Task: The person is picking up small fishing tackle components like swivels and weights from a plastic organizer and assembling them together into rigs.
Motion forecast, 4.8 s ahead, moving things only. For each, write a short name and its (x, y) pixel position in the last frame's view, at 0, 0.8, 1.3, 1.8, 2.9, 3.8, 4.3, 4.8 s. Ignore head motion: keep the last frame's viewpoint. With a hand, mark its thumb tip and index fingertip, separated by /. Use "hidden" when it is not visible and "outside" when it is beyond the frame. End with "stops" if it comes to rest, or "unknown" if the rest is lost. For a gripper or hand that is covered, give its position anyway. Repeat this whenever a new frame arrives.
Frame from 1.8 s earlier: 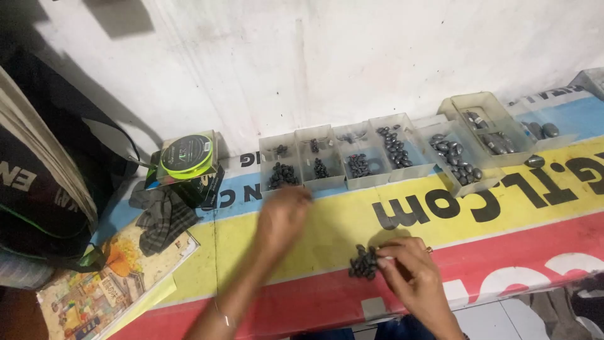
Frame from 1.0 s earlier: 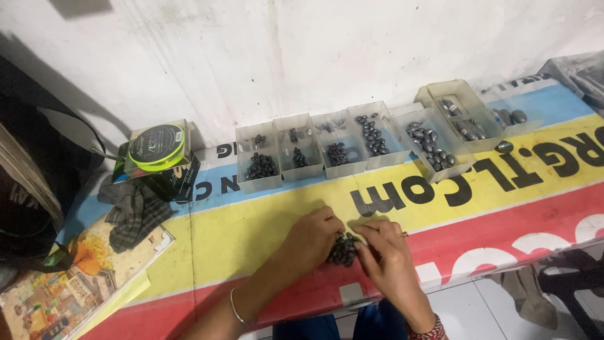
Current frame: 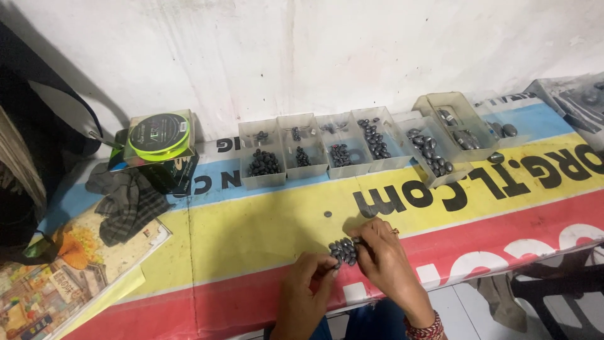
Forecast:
small dark oval sinker: hidden (359, 253) (348, 244) (278, 155) hidden hidden hidden hidden
small dark oval sinker: hidden hidden hidden hidden (336, 249) (309, 193) (290, 168) hidden
right hand: (362, 245)/(350, 234) (358, 258)/(360, 250) (352, 251)/(347, 241) (284, 158)/(276, 154) (337, 255)/(335, 249) (312, 196)/(311, 197) (292, 169)/(289, 167) (370, 251)/(361, 235)

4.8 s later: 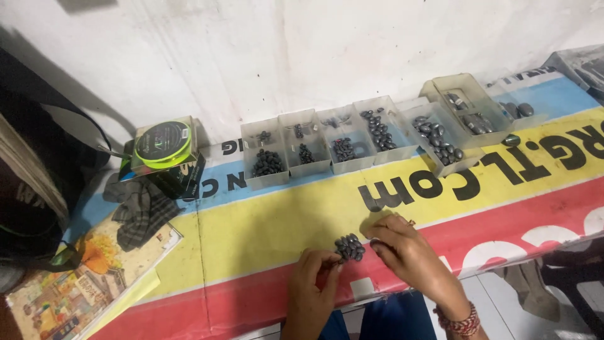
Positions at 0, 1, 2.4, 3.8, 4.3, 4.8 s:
small dark oval sinker: (342, 261) (327, 225) hidden hidden hidden hidden
small dark oval sinker: hidden hidden (347, 258) (271, 166) hidden hidden
left hand: (338, 265)/(339, 261) (329, 229)/(332, 224) (344, 263)/(346, 253) (264, 171)/(269, 169) (345, 242)/(348, 240) (355, 248)/(354, 243)
right hand: (372, 246)/(363, 230) (386, 239)/(377, 232) (374, 253)/(370, 243) (373, 256)/(367, 247) (378, 252)/(372, 241) (378, 254)/(373, 241)

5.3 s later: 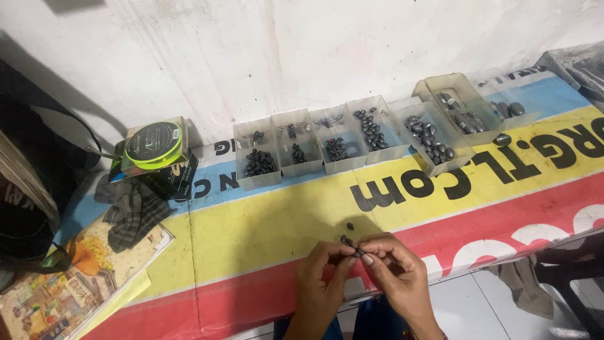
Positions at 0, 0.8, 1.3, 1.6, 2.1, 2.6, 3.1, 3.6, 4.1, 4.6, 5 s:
small dark oval sinker: (360, 251) (349, 258) (277, 163) hidden hidden hidden hidden hidden hidden hidden hidden
small dark oval sinker: (356, 255) (343, 262) (334, 263) (326, 259) (331, 259) (332, 259) (334, 259) (334, 255) (260, 155) hidden hidden
small dark oval sinker: (350, 226) (350, 226) (350, 226) (350, 226) (352, 227) (353, 239) (354, 238) (348, 246) (356, 238) stops
left hand: (353, 257)/(352, 252) (340, 264)/(340, 259) (330, 267)/(330, 266) (322, 263)/(324, 261) (329, 262)/(330, 257) (328, 262)/(329, 257) (328, 262)/(330, 258) (332, 261)/(332, 257) (257, 161)/(259, 150) (331, 251)/(334, 248) (329, 251)/(335, 244)
right hand: (365, 257)/(361, 248) (353, 263)/(347, 253) (283, 164)/(274, 164) (282, 163)/(275, 163) (352, 230)/(347, 227) (356, 244)/(354, 237) (358, 242)/(355, 235) (355, 251)/(348, 244) (362, 244)/(358, 237) stops

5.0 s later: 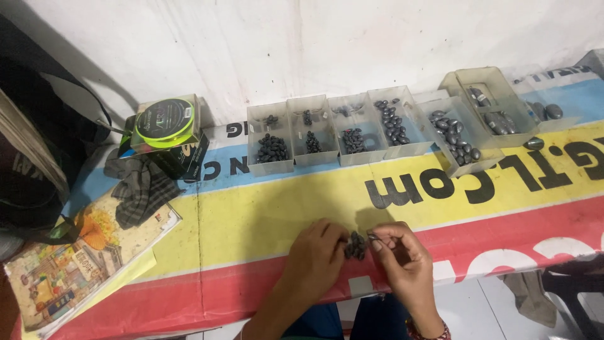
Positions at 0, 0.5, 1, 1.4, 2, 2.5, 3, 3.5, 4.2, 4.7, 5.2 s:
small dark oval sinker: (372, 237) (365, 249) (353, 251) (320, 184) hidden hidden hidden hidden hidden hidden hidden
small dark oval sinker: hidden (340, 243) (341, 248) (342, 249) (339, 248) (313, 208) (274, 149) hidden hidden hidden hidden
small dark oval sinker: hidden hidden hidden hidden hidden hidden hidden hidden (331, 243) (335, 246) (316, 223)
small dark oval sinker: hidden hidden hidden hidden hidden hidden hidden (368, 238) (352, 237) (343, 245) (364, 234)
left hand: (338, 246)/(345, 240) (336, 246)/(341, 239) (339, 251)/(340, 243) (340, 252)/(342, 243) (337, 251)/(336, 246) (313, 212)/(317, 208) (265, 151)/(274, 150) (343, 254)/(344, 248) (326, 246)/(332, 240) (331, 248)/(334, 243) (315, 229)/(319, 222)
right hand: (376, 243)/(374, 231) (369, 252)/(365, 244) (356, 257)/(353, 247) (326, 191)/(322, 185) (320, 196)/(313, 194) (343, 256)/(338, 245) (350, 250)/(348, 245) (375, 240)/(366, 234) (357, 238)/(351, 233) (347, 247)/(342, 244) (367, 240)/(367, 231)

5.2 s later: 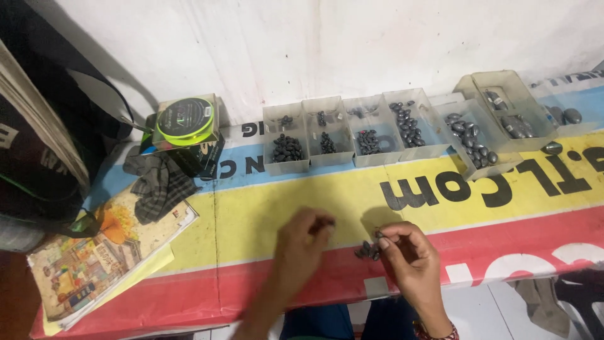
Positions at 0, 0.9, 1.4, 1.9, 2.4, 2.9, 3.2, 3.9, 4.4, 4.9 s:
small dark oval sinker: (379, 235) (380, 239) (376, 242) (395, 234) (399, 233) (381, 235) (384, 239) stops
small dark oval sinker: hidden (374, 239) (371, 239) (346, 203) hidden hidden hidden hidden hidden hidden
left hand: (331, 229)/(334, 223) (370, 243)/(375, 233) (364, 242)/(370, 231) (344, 209)/(344, 204) (340, 203)/(339, 200) (366, 245)/(370, 244) (367, 245)/(369, 242) (372, 243)/(374, 237) (373, 244)/(372, 238) (372, 242)/(376, 234)
right hand: (383, 242)/(382, 233) (384, 243)/(382, 235) (378, 248)/(375, 236) (398, 238)/(399, 228) (404, 237)/(402, 228) (382, 236)/(375, 227) (384, 245)/(382, 234) (382, 249)/(380, 238) stops

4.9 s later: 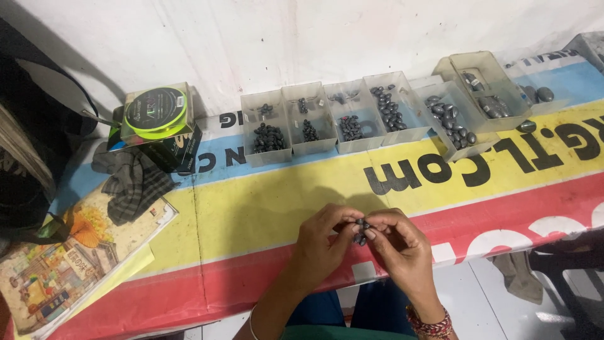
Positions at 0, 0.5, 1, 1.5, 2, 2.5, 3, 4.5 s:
small dark oval sinker: (366, 226) (365, 224) (369, 223) (367, 226) (381, 218) (379, 220) (344, 190) hidden
small dark oval sinker: (360, 222) (359, 222) (362, 225) (361, 222) (273, 123) hidden hidden hidden
left hand: (356, 225)/(360, 217) (358, 229)/(362, 215) (359, 229)/(362, 217) (357, 224)/(359, 218) (269, 126)/(271, 122) (348, 243)/(349, 234) (349, 245)/(348, 244) (336, 242)/(336, 234)
right hand: (368, 233)/(367, 219) (369, 232)/(366, 219) (370, 229)/(370, 216) (368, 233)/(368, 222) (381, 225)/(381, 216) (379, 226)/(379, 217) (344, 193)/(343, 185) (348, 238)/(341, 232)

